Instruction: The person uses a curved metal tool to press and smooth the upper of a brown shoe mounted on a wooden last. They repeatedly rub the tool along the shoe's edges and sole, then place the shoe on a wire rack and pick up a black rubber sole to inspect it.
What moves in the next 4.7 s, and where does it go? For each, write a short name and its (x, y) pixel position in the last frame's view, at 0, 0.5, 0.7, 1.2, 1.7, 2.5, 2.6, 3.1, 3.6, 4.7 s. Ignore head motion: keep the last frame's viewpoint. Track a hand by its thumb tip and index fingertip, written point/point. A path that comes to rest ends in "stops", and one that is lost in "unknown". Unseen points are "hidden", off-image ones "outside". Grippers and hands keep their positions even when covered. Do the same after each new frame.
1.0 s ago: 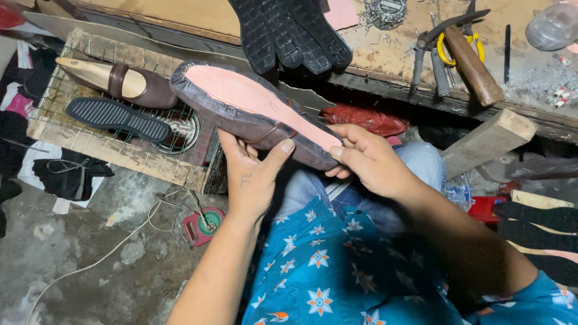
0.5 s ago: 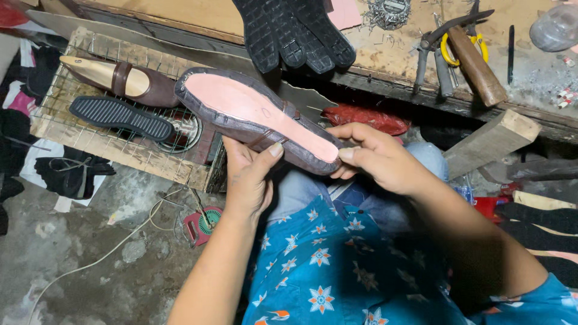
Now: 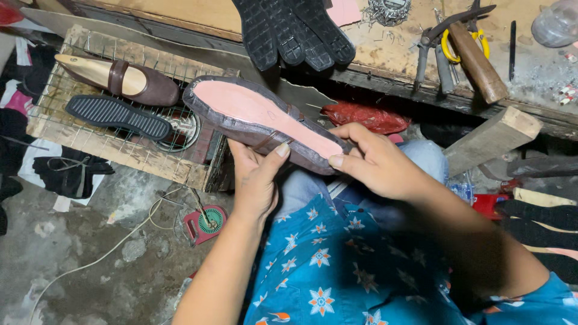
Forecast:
brown shoe on last with pink insole: (266, 124) (266, 122) (267, 122) (271, 123) (325, 169) stops
black rubber sole: (258, 29) (258, 29) (258, 29) (258, 29) (258, 29) (258, 29) (258, 29) (272, 6) (255, 94) (255, 117)
left hand: (286, 148)/(249, 111) (294, 151)/(253, 113) (294, 149)/(254, 113) (299, 152)/(255, 113) (281, 166)/(277, 145) (262, 157)/(265, 149) (264, 164)/(267, 156) (247, 155)/(248, 147) (202, 134)/(209, 123) (206, 150)/(207, 128)
right hand: (334, 162)/(329, 138) (328, 162)/(333, 147) (327, 164)/(332, 149) (326, 176)/(327, 140) (363, 196)/(366, 161) (298, 100)/(297, 76) (280, 104)/(276, 73) (269, 35)/outside (316, 84)/(318, 65) (321, 113)/(316, 92)

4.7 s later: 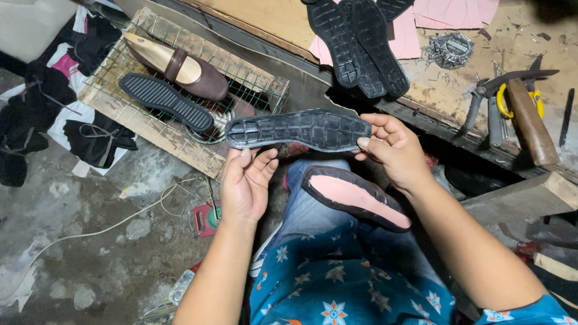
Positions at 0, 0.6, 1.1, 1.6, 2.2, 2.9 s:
black rubber sole: (299, 130) (358, 47) stops
black rubber sole: (396, 6) (396, 6) (396, 6) outside (315, 107) (309, 142)
left hand: (247, 153)/(252, 132) (280, 137)/(288, 122) (289, 169)/(294, 157) (270, 177)/(273, 166) (269, 135)/(293, 119) (287, 149)/(290, 129)
right hand: (365, 140)/(363, 118) (397, 64)/(400, 49) (388, 32)/(401, 22) outside (369, 122)/(355, 102) (369, 152)/(361, 136)

